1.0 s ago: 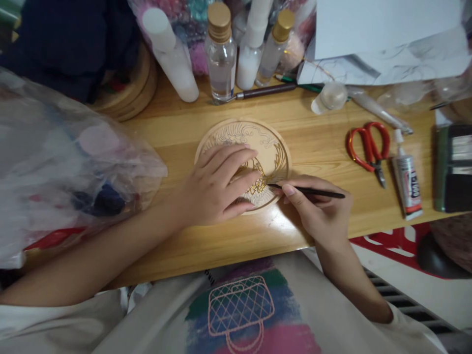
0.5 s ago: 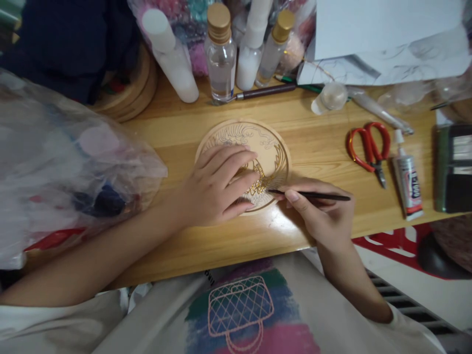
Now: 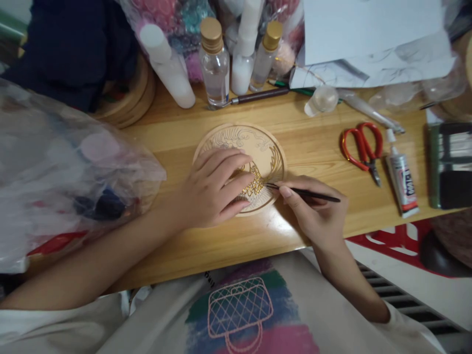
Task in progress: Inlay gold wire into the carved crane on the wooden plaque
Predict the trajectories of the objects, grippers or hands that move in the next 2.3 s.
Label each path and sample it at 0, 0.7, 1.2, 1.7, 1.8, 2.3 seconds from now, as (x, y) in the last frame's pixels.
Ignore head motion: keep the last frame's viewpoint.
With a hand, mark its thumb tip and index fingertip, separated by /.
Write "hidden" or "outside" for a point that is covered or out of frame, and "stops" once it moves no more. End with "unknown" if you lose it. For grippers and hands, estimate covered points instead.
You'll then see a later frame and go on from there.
right hand: (279, 189)/(277, 185) (276, 191)/(273, 190) (275, 194)/(271, 193) (280, 192)/(277, 190) (282, 191)/(279, 190) (276, 193)/(272, 191)

